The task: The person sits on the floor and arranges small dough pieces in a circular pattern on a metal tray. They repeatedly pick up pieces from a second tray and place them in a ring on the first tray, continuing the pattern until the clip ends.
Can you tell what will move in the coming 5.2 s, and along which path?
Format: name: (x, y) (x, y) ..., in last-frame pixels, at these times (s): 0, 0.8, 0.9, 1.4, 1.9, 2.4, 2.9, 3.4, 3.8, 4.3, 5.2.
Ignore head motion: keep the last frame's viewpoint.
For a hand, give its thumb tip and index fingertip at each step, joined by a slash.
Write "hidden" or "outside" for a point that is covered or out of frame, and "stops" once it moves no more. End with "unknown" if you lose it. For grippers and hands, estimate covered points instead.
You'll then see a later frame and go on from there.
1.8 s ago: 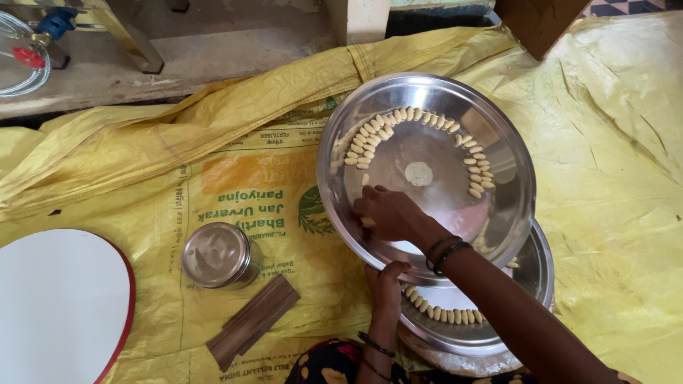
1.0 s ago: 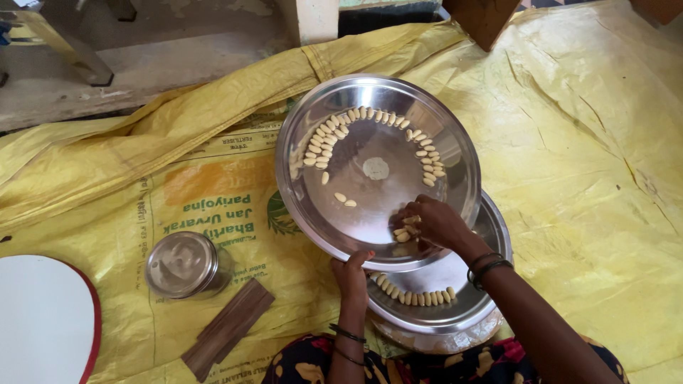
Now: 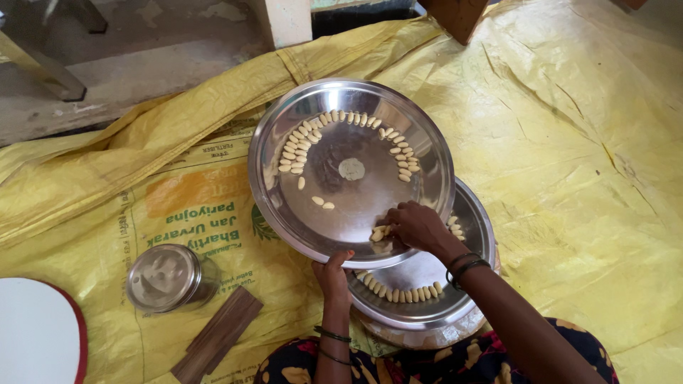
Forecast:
small oval dough piece: (391, 227) (457, 254) (453, 262) (444, 281) stops
small oval dough piece: hidden hidden hidden hidden hidden (387, 228) (420, 217) (448, 271) (447, 272) (449, 273) (452, 275)
small oval dough piece: hidden hidden hidden hidden hidden hidden hidden hidden hidden (398, 235) (462, 244)
right hand: (395, 229)/(390, 223) (463, 250)/(459, 246) (456, 265)/(452, 261) (446, 273)/(442, 271) (444, 240)/(442, 238) (390, 240)/(380, 228) (423, 220)/(421, 214) (451, 270)/(450, 270) (447, 270)/(439, 270) (399, 241)/(396, 237) (461, 244)/(460, 246)

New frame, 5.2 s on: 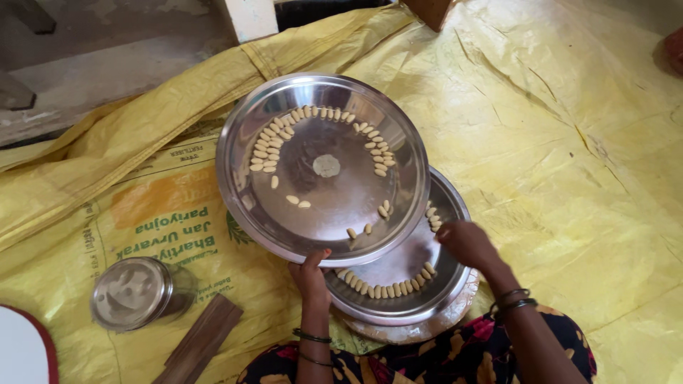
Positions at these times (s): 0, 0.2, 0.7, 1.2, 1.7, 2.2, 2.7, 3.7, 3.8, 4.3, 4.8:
small oval dough piece: (438, 236) (434, 255) (430, 257) (430, 256) (429, 257) (432, 258) stops
small oval dough piece: (351, 234) (351, 234) (351, 234) (351, 234) (351, 234) (351, 234) (349, 230) (433, 250) stops
right hand: (437, 236)/(436, 237) (436, 253)/(437, 256) (440, 257)/(429, 252) (432, 257)/(427, 248) (432, 256)/(427, 252) (432, 254)/(427, 249) (349, 236)/(352, 229) (436, 248)/(430, 245) (435, 248)/(432, 245) (437, 249)/(433, 248) (399, 215)/(397, 213)

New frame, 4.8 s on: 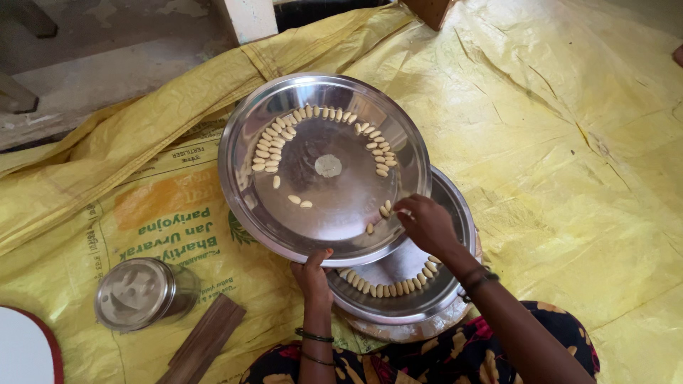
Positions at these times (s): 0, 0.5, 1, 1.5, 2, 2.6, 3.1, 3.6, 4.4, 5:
small oval dough piece: (384, 211) (380, 212) (433, 210) (437, 242) (438, 243) stops
small oval dough piece: (388, 205) (388, 205) (388, 205) (388, 205) (388, 205) (388, 205) (388, 202) (422, 194) (439, 236) (439, 238)
right hand: (399, 214)/(397, 212) (378, 216)/(381, 209) (439, 211)/(433, 206) (436, 240)/(436, 238) (439, 240)/(437, 242) (446, 217)/(445, 219) (387, 205)/(390, 206) (420, 196)/(420, 187) (444, 235)/(439, 238) (369, 224)/(373, 221)

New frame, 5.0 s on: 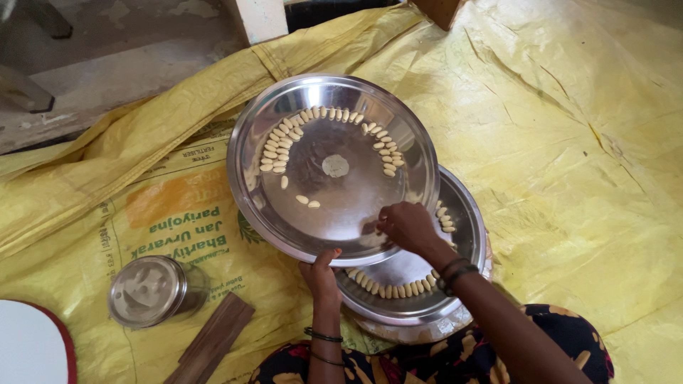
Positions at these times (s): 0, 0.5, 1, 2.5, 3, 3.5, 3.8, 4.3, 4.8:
small oval dough piece: (379, 226) (426, 203) (447, 231) hidden hidden hidden hidden hidden hidden
small oval dough piece: (314, 204) (314, 204) (314, 204) (315, 211) (449, 203) (436, 236) (435, 235) (441, 238) (441, 238)
right hand: (377, 226)/(381, 223) (424, 206)/(422, 204) (452, 235)/(446, 235) (318, 217)/(320, 207) (457, 203)/(453, 197) (440, 237)/(437, 234) (443, 240)/(435, 230) (445, 224)/(441, 221) (326, 214)/(319, 197)

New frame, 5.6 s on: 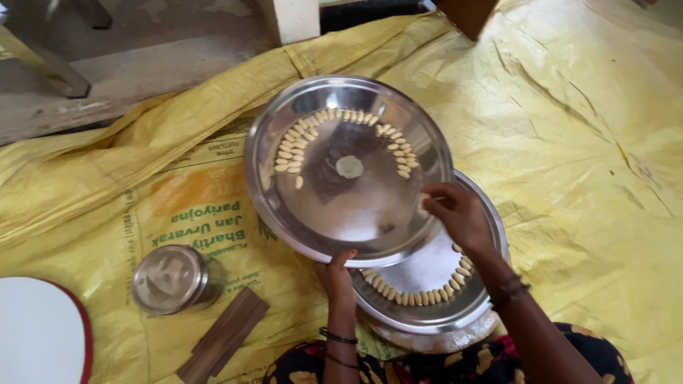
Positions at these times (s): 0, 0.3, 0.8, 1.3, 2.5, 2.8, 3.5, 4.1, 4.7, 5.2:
round steel tray: (348, 172) (340, 171) (343, 169) (345, 170) (346, 169) (347, 171) (374, 168) (357, 169) (354, 169) (346, 167)
small oval dough piece: (424, 197) (464, 237) (457, 238) stops
small oval dough piece: hidden hidden hidden hidden hidden hidden hidden hidden (409, 216) (470, 216)
right hand: (428, 204)/(428, 193) (466, 241)/(464, 232) (459, 239)/(451, 241) (466, 237)/(459, 237) (463, 224)/(460, 224) (437, 187)/(434, 178) (422, 145)/(406, 122) (418, 213)/(394, 195) (407, 223)/(401, 214) (479, 218)/(472, 210)

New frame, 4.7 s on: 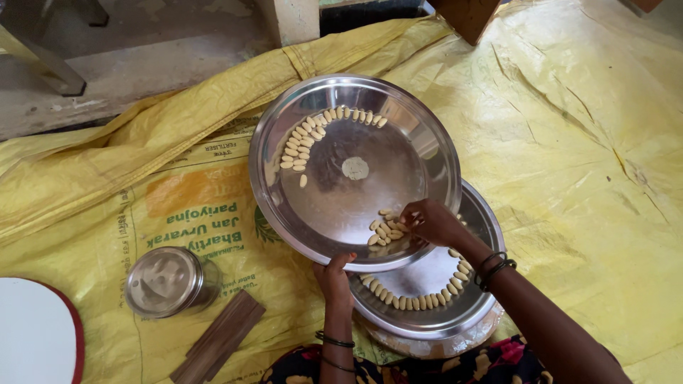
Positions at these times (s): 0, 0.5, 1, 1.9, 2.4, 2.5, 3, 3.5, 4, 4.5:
round steel tray: (354, 173) (347, 171) (345, 172) (353, 174) (356, 174) (362, 174) (384, 178) (360, 174) (338, 173) (344, 172)
small oval dough piece: (409, 221) (470, 221) (463, 236) (461, 235) hidden hidden hidden hidden hidden hidden
small oval dough piece: hidden hidden hidden hidden hidden (424, 220) (431, 232) (479, 202) (458, 231) (452, 231)
left hand: (347, 254)/(344, 248) (345, 253)/(334, 242) (343, 256)/(330, 246) (345, 259)/(334, 250) (347, 260)/(335, 251) (350, 262)/(340, 253) (361, 263)/(356, 257) (348, 261)/(332, 249) (338, 259)/(321, 248) (341, 259)/(326, 249)
right hand: (407, 228)/(401, 219) (479, 224)/(472, 215) (464, 235)/(464, 228) (468, 235)/(459, 230) (457, 219)/(454, 214) (439, 228)/(435, 219) (431, 241)/(428, 226) (483, 208)/(480, 198) (460, 231)/(455, 226) (458, 233)/(448, 227)

